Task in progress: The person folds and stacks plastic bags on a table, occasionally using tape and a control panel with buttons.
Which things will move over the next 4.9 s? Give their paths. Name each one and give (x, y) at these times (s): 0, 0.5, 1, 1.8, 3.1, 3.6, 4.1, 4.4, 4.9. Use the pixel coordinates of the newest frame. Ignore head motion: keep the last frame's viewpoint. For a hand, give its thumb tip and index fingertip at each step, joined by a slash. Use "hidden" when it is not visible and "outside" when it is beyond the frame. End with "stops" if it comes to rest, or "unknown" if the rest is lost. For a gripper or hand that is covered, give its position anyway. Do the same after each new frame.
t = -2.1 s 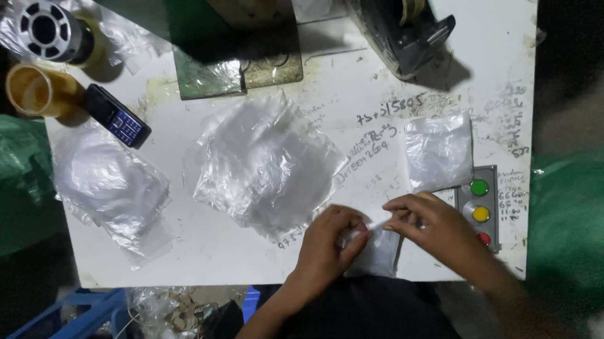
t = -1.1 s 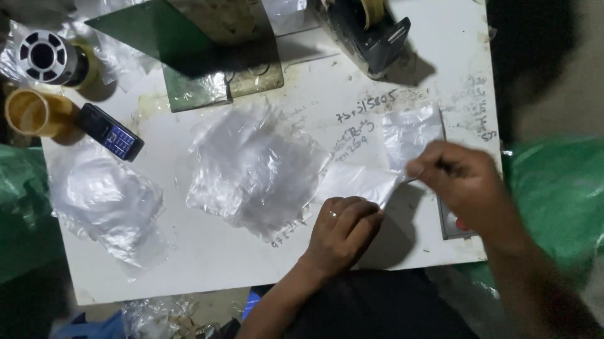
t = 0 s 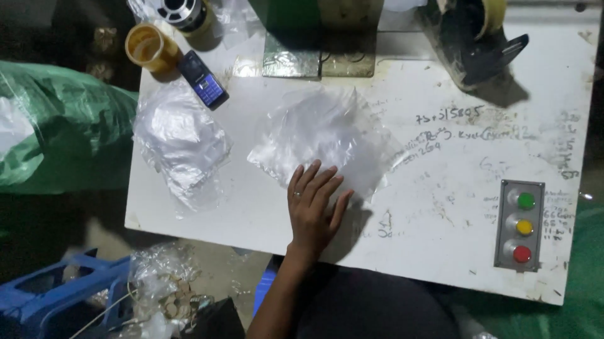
stack of translucent plastic bags: (323, 146) (323, 146) (313, 154) (376, 284) (367, 225) (392, 212) (392, 209) (386, 215) (371, 211)
clear plastic wrapper bag: hidden hidden hidden hidden hidden (185, 134) (229, 134) (247, 155) (344, 198)
clear plastic wrapper bag: hidden hidden hidden hidden hidden hidden hidden (267, 153) (256, 148)
left hand: (353, 190)/(342, 176) (273, 178)/(242, 170) (309, 167)/(260, 155) (342, 303)/(354, 294) (347, 234)/(351, 200) (203, 146)/(205, 150) (242, 151)/(232, 157) (245, 145)/(235, 157) (327, 184)/(334, 212)
right hand: (565, 179)/(587, 174) (569, 220)/(576, 205) (322, 192)/(341, 140) (396, 281)/(378, 258) (365, 244)/(357, 216) (375, 223)/(385, 200) (379, 220)/(389, 209) (377, 224)/(387, 209) (370, 220)/(375, 208)

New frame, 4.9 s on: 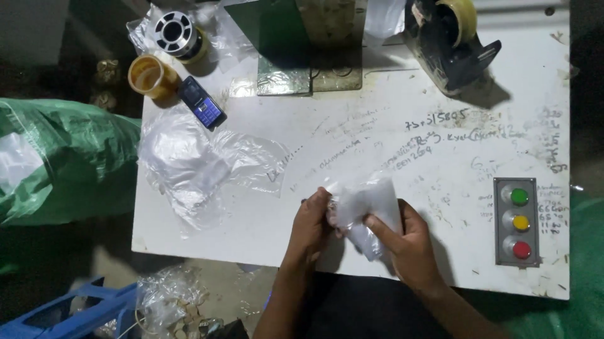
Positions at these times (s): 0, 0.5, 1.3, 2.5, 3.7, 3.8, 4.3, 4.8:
stack of translucent plastic bags: (370, 212) (372, 231) (381, 196) (373, 233) (383, 247) (371, 227) (346, 194) (364, 183)
clear plastic wrapper bag: (342, 200) (350, 191) (389, 187) (370, 221) hidden hidden hidden hidden
left hand: (324, 187)/(333, 214) (378, 208)/(367, 222) (392, 206)/(386, 198) (361, 214)/(357, 207) (363, 226)/(357, 225) (348, 219)/(339, 220) (345, 210)/(342, 219) (380, 201)/(377, 204)
right hand: (368, 220)/(373, 207) (382, 245)/(374, 225) (433, 194)/(427, 185) (388, 235)/(404, 196) (426, 175)/(422, 168) (479, 104)/(485, 99) (486, 76)/(497, 89) (397, 201)/(399, 217)

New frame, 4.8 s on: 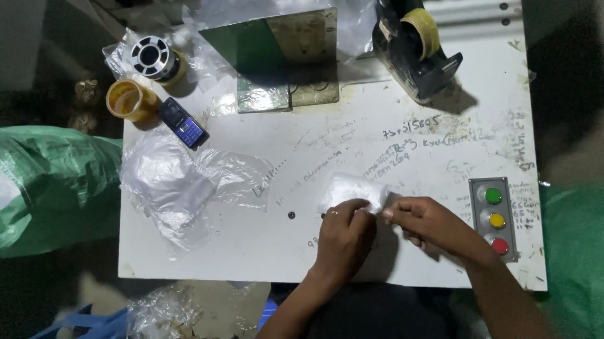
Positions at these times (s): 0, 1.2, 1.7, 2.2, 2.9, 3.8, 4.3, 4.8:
stack of translucent plastic bags: (354, 196) (464, 185) stops
clear plastic wrapper bag: (238, 179) (238, 179) (238, 179) (238, 179) (238, 179) (248, 162) (310, 216) (320, 217)
stack of translucent plastic bags: hidden (369, 8) (458, 158) (386, 275) (359, 255) (402, 230) (355, 256) (342, 255)
stack of translucent plastic bags: hidden (230, 16) (332, 202) (330, 175) stops
left hand: (369, 216)/(366, 218) (233, 15)/(219, 37) (311, 164)/(308, 137) (360, 280)/(353, 237) (359, 256)/(359, 260) (272, 190)/(269, 192) (323, 239)/(316, 238) (325, 225)/(330, 235)
right hand: (385, 214)/(388, 230) (353, 27)/(385, 16) (458, 167)/(490, 141) (443, 319)/(401, 303) (360, 279)/(378, 234) (395, 229)/(401, 213) (355, 258)/(350, 223) (363, 264)/(337, 234)

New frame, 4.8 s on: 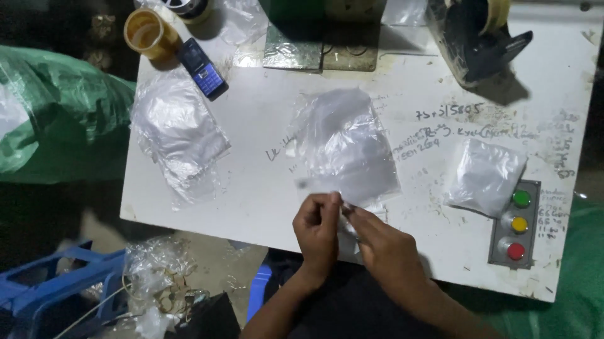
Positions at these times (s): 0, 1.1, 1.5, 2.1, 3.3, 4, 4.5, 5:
stack of translucent plastic bags: (485, 176) (485, 176) (485, 176) (485, 176) (485, 176) (485, 176) (564, 185) hidden
clear plastic wrapper bag: (330, 188) (405, 195) (403, 214) (394, 234) hidden hidden hidden hidden
stack of translucent plastic bags: (347, 231) (399, 211) (401, 217) (394, 239) (418, 198) (486, 203) (596, 198) hidden
stack of translucent plastic bags: (347, 146) (347, 146) (347, 146) (347, 146) (347, 146) (347, 146) (348, 150) (351, 206)
left hand: (334, 197)/(338, 209) (404, 213)/(408, 194) (398, 204)/(392, 192) (392, 218)/(382, 215) (429, 222)/(422, 228) (381, 177)/(373, 174) (342, 146)/(314, 147) (332, 198)/(332, 180)
right hand: (367, 242)/(344, 208) (418, 209)/(418, 197) (384, 267)/(385, 237) (406, 226)/(409, 221) (521, 99)/(527, 121) (489, 203)/(496, 206) (535, 201)/(569, 205) unknown

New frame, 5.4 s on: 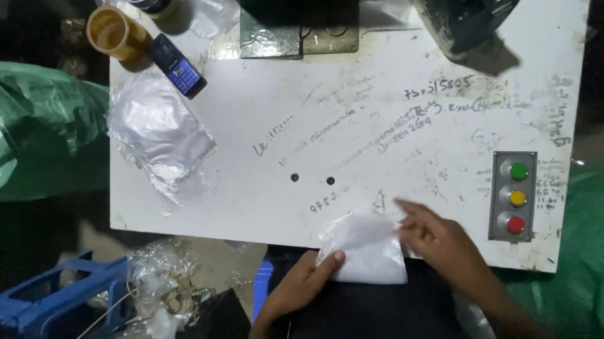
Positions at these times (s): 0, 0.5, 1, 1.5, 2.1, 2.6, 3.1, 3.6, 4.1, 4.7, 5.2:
stack of translucent plastic bags: (363, 250) (362, 210) (378, 203) (380, 206) (406, 194) (379, 199) (384, 211) (405, 197) (397, 182) (391, 158) (387, 160)
clear plastic wrapper bag: hidden hidden (163, 137) (207, 127) (276, 164) (341, 173) (355, 159) (369, 153) (385, 179) (404, 156) (383, 147)
left hand: (343, 253)/(339, 265) (352, 219)/(351, 208) (188, 147)/(179, 150) (221, 149)/(218, 153) (272, 159)/(277, 163) (326, 168)/(331, 188) (371, 185)/(371, 190) (393, 186)/(389, 183) (437, 221)/(426, 221) (390, 181)/(388, 157) (377, 163)/(372, 146)
right hand: (399, 243)/(391, 206) (366, 230)/(379, 202) (370, 209)/(386, 177) (379, 207)/(382, 183) (396, 200)/(410, 171) (384, 199)/(392, 182) (379, 209)/(368, 205) (391, 196)/(398, 173) (400, 225)/(386, 215) (404, 174)/(403, 158) (370, 230)/(382, 196)

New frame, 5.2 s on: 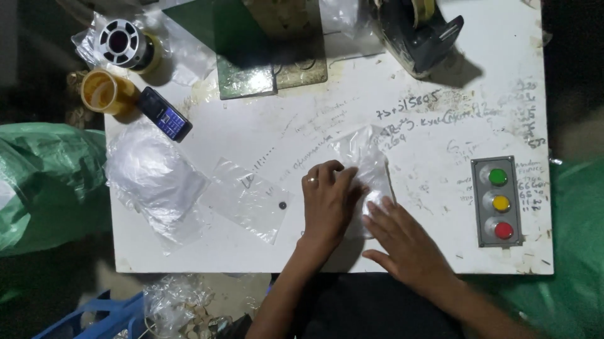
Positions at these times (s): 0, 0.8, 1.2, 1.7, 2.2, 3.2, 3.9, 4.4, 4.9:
stack of translucent plastic bags: (365, 184) (391, 222) (368, 225) (363, 202) (368, 202) (366, 235) (363, 231) (363, 229) (328, 191)
clear plastic wrapper bag: (363, 169) (390, 213) (368, 217) (361, 194) (368, 193) hidden hidden hidden hidden
left hand: (360, 185)/(353, 169) (366, 232)/(367, 225) (352, 213)/(345, 206) (349, 204)/(338, 189) (362, 200)/(351, 185) (365, 224)/(355, 205) (360, 218)/(347, 212) (351, 208)/(343, 208) (330, 216)/(326, 227)
right hand: (363, 251)/(368, 218) (395, 212)/(389, 201) (365, 239)/(384, 202) (373, 222)/(382, 181) (370, 253)/(367, 220) (378, 236)/(372, 212) (372, 228)/(368, 218) (366, 216)/(368, 202) (453, 16)/(465, 19)

